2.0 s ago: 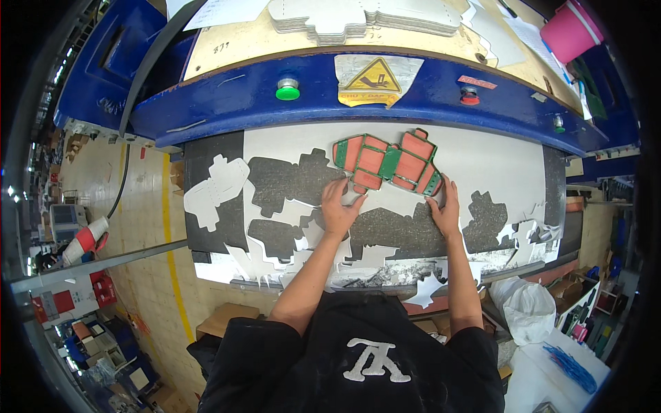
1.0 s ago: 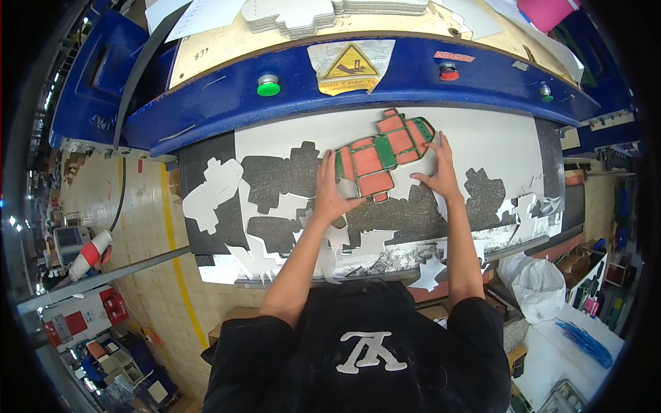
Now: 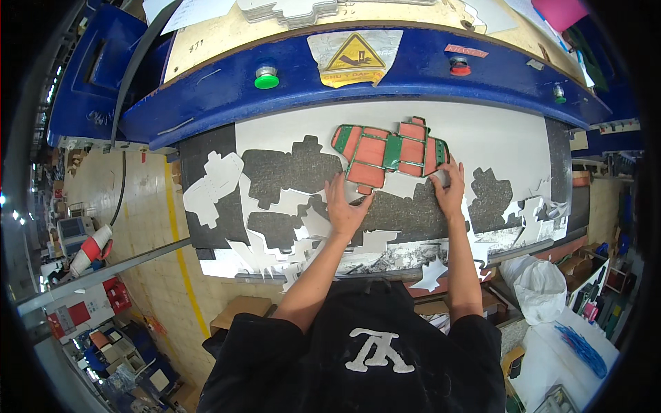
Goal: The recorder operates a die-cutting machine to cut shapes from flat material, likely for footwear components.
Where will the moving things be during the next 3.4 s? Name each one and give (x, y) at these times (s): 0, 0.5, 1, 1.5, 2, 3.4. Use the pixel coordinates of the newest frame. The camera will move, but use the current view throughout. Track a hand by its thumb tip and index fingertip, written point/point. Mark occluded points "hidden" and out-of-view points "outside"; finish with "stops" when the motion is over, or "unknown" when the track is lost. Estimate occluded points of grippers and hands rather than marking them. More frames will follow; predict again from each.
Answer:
green and orange cutting die: (393, 153) (391, 152) (394, 153) (396, 153) (395, 153) (382, 144)
left hand: (371, 194)/(343, 172) (373, 193)/(342, 172) (373, 193)/(344, 171) (374, 194)/(344, 172) (373, 194)/(345, 173) (379, 202)/(355, 177)
right hand: (431, 176)/(439, 167) (431, 175)/(439, 166) (433, 176)/(442, 169) (434, 178)/(442, 171) (429, 181)/(442, 168) (384, 193)/(413, 143)

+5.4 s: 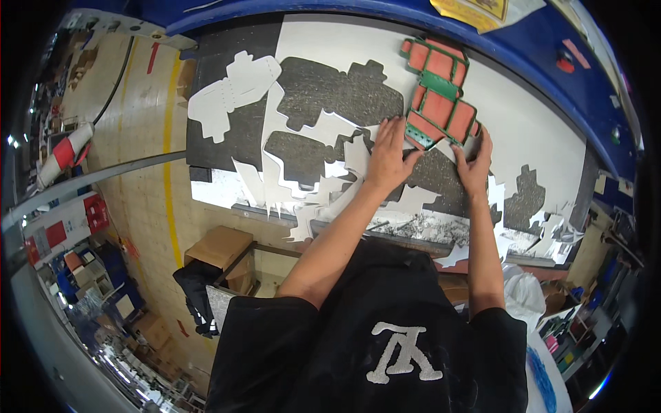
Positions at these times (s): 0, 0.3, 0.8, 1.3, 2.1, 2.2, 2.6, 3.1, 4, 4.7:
green and orange cutting die: (438, 88) (441, 91) (443, 93) (445, 94) (468, 116) (470, 120) (459, 113) (436, 95) (432, 91) (421, 87)
left hand: (418, 149)/(400, 115) (416, 150)/(400, 115) (412, 151)/(398, 115) (412, 150)/(397, 114) (416, 159)/(407, 129) (415, 159)/(409, 130) (413, 154)/(402, 124) (403, 151)/(390, 116) (404, 147)/(389, 115) (395, 146)/(375, 112)
right hand: (453, 145)/(478, 123) (448, 150)/(477, 128) (447, 152)/(476, 132) (446, 152)/(475, 131) (458, 180)/(493, 157) (459, 182)/(494, 161) (451, 172)/(484, 151) (444, 155)/(473, 133) (439, 154)/(468, 131) (438, 154)/(465, 130)

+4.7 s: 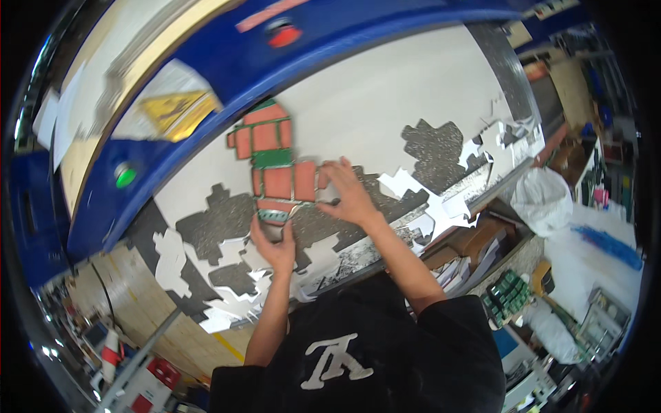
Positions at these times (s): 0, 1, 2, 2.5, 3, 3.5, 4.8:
green and orange cutting die: (273, 160) (289, 164) (289, 164) (289, 164) (289, 164) (289, 168) (320, 147)
sliding press table with handle bar: (330, 201) (321, 188) (320, 171) (316, 161) (321, 176) (323, 184) (323, 184)
left hand: (290, 222)/(256, 214) (162, 236)/(97, 262) (310, 286)/(291, 277) (308, 284)/(291, 282) (287, 267)/(276, 266) (281, 221)/(266, 215) (293, 194)/(264, 192)
right hand: (319, 205)/(321, 170) (344, 282)/(335, 269) (339, 270)/(333, 262) (339, 265)/(336, 256) (329, 251)/(321, 238) (317, 211)/(270, 204) (366, 182)/(344, 192)

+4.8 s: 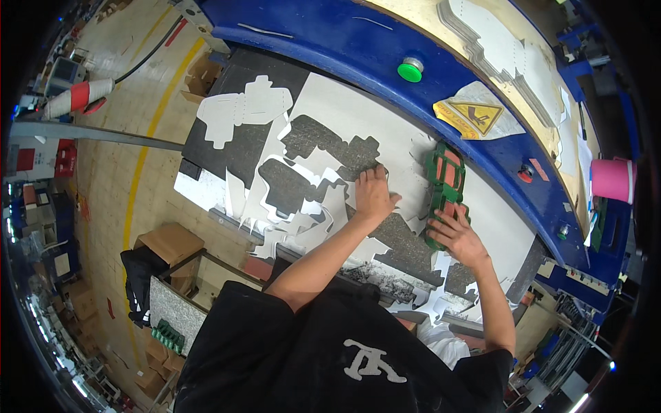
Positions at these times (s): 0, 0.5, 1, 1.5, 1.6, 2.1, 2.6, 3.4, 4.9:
green and orange cutting die: (446, 194) (453, 197) (455, 194) (460, 200) (460, 200) (460, 200) (460, 200) (451, 199) (463, 189)
grey die-cut cardboard piece: (405, 181) (413, 188) (371, 146) (320, 148) (329, 159) (373, 170) (244, 114) stops
left hand: (395, 192)/(384, 167) (406, 200)/(390, 191) (348, 148)/(345, 152) (280, 161)/(286, 158) (291, 175)/(295, 169) (292, 173)/(288, 152) (215, 105)/(212, 92) (433, 247)/(433, 205) (431, 226)/(427, 200)
right hand: (445, 241)/(431, 232) (445, 229)/(469, 209) (441, 216)/(467, 203) (370, 239)/(390, 222) (339, 221)/(359, 203) (389, 210)/(400, 205) (377, 233)/(397, 219) (414, 252)/(435, 237) (447, 227)/(476, 222)

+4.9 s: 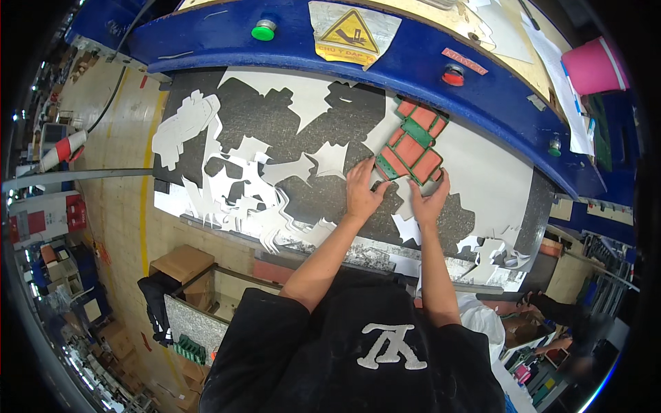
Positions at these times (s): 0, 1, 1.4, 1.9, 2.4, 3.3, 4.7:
green and orange cutting die: (415, 134) (423, 154) (418, 156) (408, 152) (410, 160) (406, 156) (389, 144)
left hand: (388, 182)/(373, 156) (399, 191)/(371, 133) (388, 171)/(377, 140) (383, 150)/(371, 120) (386, 153)/(375, 124) (384, 151)/(375, 122) (373, 148)/(370, 119)
right hand: (411, 181)/(444, 168) (433, 181)/(460, 164) (430, 209)/(458, 203) (409, 209)/(439, 189) (407, 217)/(434, 198) (408, 213)/(435, 195) (403, 209)/(430, 194)

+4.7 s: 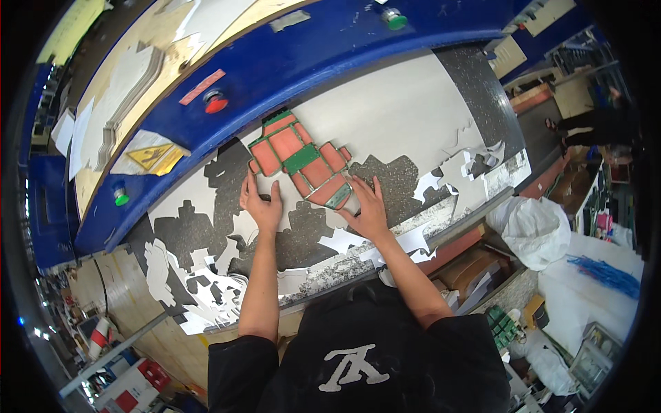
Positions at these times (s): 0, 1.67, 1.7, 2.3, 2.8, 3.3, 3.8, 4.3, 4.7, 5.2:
green and orange cutting die: (299, 160) (338, 152) (335, 152) (298, 162) (315, 156) (315, 156) (315, 156) (315, 156) (315, 156) (322, 146)
sliding press table with handle bar: (320, 212) (320, 212) (320, 212) (320, 212) (324, 201) (324, 189) (325, 197) (325, 206) (313, 215) (286, 227)
left hand: (276, 184)/(251, 168) (288, 184)/(261, 168) (286, 185)/(260, 169) (274, 186)/(250, 172) (336, 282)/(328, 271) (332, 279)/(327, 270) (333, 279)/(326, 271) (332, 273)/(324, 269) (335, 279)/(328, 272) (288, 198)/(282, 198)
right hand: (338, 211)/(349, 178) (360, 208)/(370, 177) (357, 209)/(367, 177) (337, 210)/(349, 178) (379, 190)/(383, 183) (391, 141)/(402, 147) (370, 268)/(370, 248) (372, 250)/(369, 243) (375, 257)/(375, 249) (311, 197)/(305, 175)

